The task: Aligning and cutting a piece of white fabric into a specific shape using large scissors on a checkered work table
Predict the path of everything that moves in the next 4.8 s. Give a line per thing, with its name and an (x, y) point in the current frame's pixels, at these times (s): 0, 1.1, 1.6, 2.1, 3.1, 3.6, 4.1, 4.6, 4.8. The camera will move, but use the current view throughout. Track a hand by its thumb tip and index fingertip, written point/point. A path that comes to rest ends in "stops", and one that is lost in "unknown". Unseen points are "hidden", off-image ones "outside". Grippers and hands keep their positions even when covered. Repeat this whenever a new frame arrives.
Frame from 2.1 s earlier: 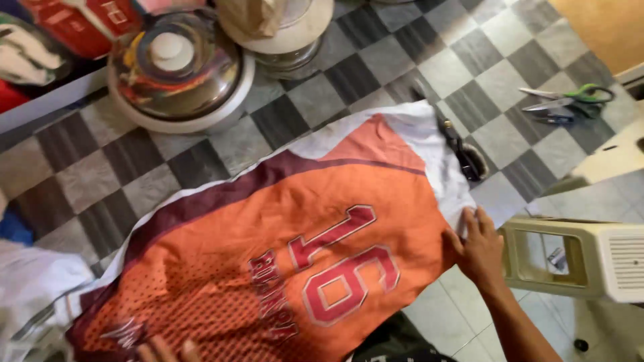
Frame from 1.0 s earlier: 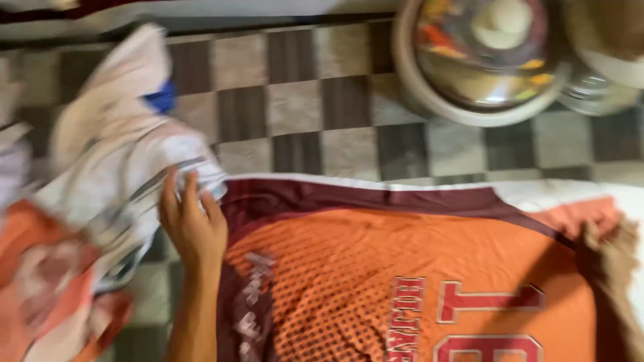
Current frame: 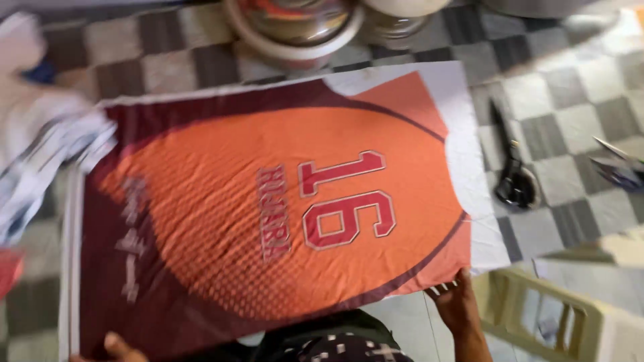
white fabric panel with orange and maroon number 16 jersey print: (277, 211) (284, 263) (291, 291) (292, 254) (296, 211) (297, 210) (292, 199) (292, 191) (294, 190)
right hand: (465, 268)/(448, 262) (521, 242)/(514, 225) unknown

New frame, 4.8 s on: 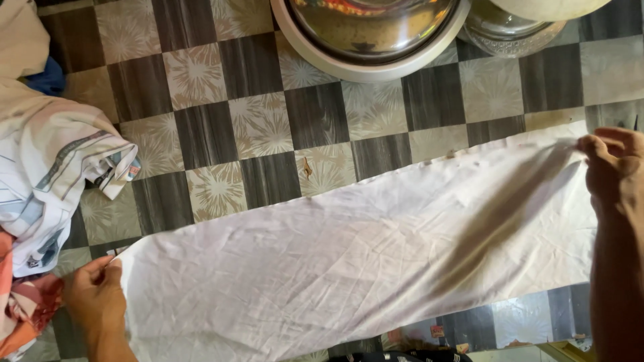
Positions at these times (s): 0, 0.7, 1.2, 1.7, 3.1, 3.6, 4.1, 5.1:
white fabric panel with orange and maroon number 16 jersey print: (357, 256) (354, 271) (264, 316) (223, 292) (318, 239) (404, 258) (416, 255) (388, 234)
left hand: (114, 263)/(110, 259) (111, 327)/(106, 321) (78, 309)/(83, 302) (104, 261)/(93, 252) unknown
right hand: (594, 136)/(600, 129) (374, 213)/(385, 178) (372, 218)/(384, 183) (362, 208)/(377, 190) (517, 213)/(550, 204) (531, 280)/(562, 274) (566, 284)/(591, 278) (510, 174)/(516, 166)

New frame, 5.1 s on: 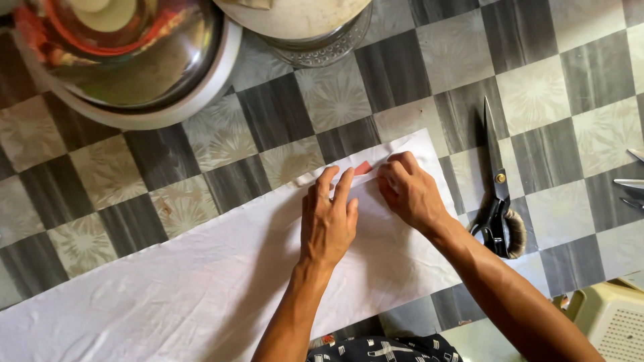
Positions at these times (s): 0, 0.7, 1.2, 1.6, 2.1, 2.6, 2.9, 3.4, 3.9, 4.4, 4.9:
white fabric panel with orange and maroon number 16 jersey print: (236, 277) (252, 277) (247, 274) (245, 275) (244, 267) (243, 270) (243, 266) (252, 264) (265, 259) (288, 263) (283, 272)
left hand: (353, 202)/(350, 173) (352, 191)/(351, 190) (342, 209)/(348, 202) (327, 216)/(336, 201) (320, 183)/(323, 170) (337, 178)/(335, 168) (338, 169)/(337, 167) (336, 166)/(336, 162) (337, 166)/(336, 160) stops
right hand: (381, 180)/(384, 172) (390, 167)/(387, 159) (399, 169)/(398, 168) (402, 168)/(402, 166) (392, 148)/(392, 146) (391, 157)/(390, 152) (391, 155)/(390, 149) (393, 148)/(394, 141) (490, 205)/(513, 190) (467, 264)/(479, 263) (466, 252)/(472, 257)

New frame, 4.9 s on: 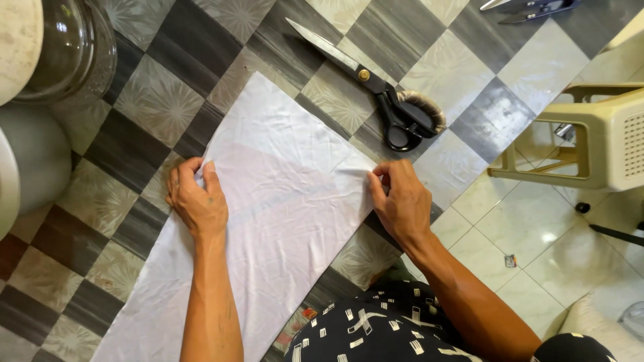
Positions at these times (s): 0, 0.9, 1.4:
right hand: (367, 173)/(376, 175) (350, 207)/(347, 212) (378, 185)/(377, 166)

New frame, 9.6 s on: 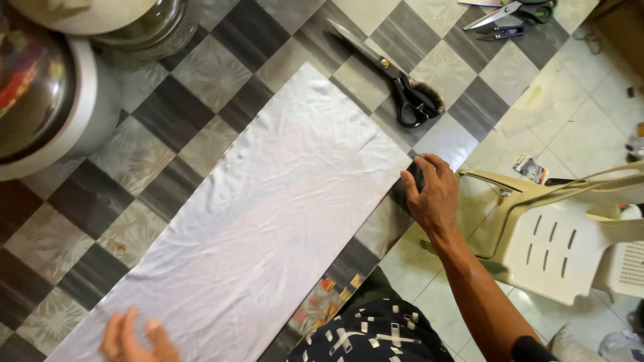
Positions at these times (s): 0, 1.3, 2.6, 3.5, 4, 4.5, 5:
white fabric panel with orange and maroon number 16 jersey print: (236, 246) (251, 236) (254, 224) (246, 233) (256, 227) (266, 206) (248, 224)
left hand: (156, 321)/(135, 310) (368, 147)/(357, 155) (306, 128)/(305, 129) (294, 144)/(292, 139) (298, 89)/(298, 89) (341, 92)/(342, 88) (288, 158)/(285, 151)
right hand: (401, 174)/(416, 159) (388, 171)/(388, 172) (393, 174)/(391, 178) (398, 180)/(396, 183) (397, 157)/(400, 150) (349, 121)/(346, 87) (356, 126)/(353, 124)

